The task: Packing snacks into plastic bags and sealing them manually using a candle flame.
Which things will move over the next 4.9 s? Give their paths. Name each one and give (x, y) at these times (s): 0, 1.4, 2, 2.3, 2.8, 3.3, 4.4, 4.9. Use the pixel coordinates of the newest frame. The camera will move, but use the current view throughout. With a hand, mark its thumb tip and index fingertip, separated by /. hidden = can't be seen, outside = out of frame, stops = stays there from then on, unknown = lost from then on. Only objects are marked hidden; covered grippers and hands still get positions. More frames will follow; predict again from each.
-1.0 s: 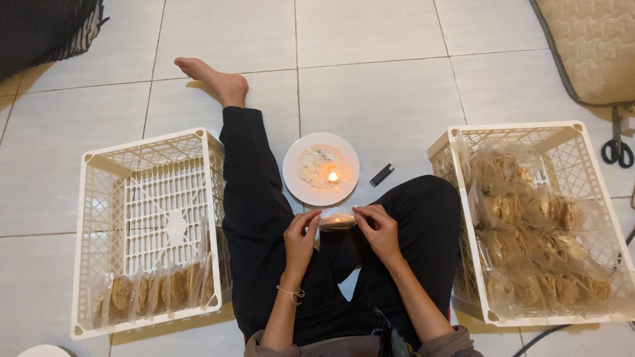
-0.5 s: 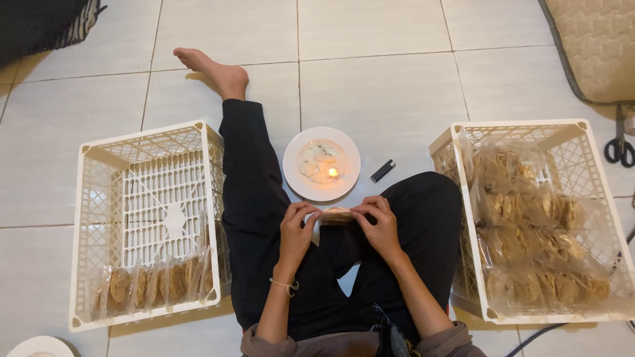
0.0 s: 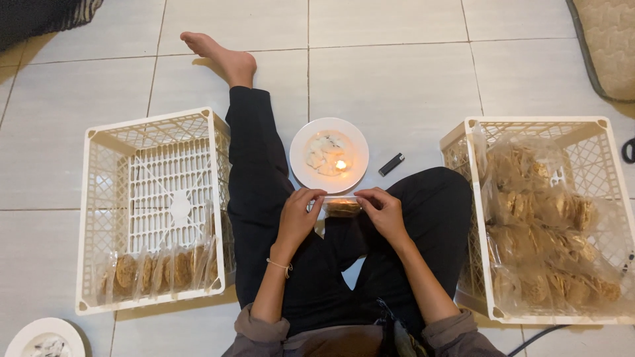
left hand: (324, 200)/(327, 194) (347, 195)/(343, 205) (343, 194)/(342, 204) (343, 195)/(343, 204) (346, 196)/(346, 204) (351, 205)/(348, 202) (341, 189)/(343, 193) (342, 190)/(345, 185)
right hand: (356, 198)/(354, 192) (362, 195)/(356, 190) (359, 206)/(355, 190) (359, 204)/(354, 191) (356, 205)/(351, 197) (357, 202)/(351, 200) (361, 190)/(351, 188) (367, 187)/(359, 192)

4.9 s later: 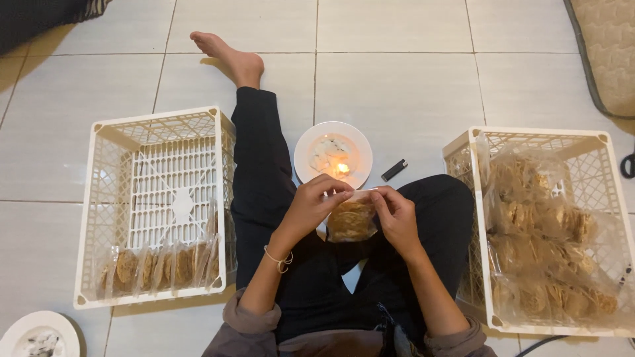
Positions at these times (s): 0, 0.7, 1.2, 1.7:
clear plastic bag of round crackers: (351, 217) (348, 213) (337, 205) (329, 199)
left hand: (349, 193)/(352, 189) (324, 188)/(331, 186) (319, 180)/(323, 179) (311, 175)/(314, 178)
right hand: (373, 192)/(365, 196) (374, 184)/(366, 189) (362, 181)/(355, 186) (350, 175)/(343, 183)

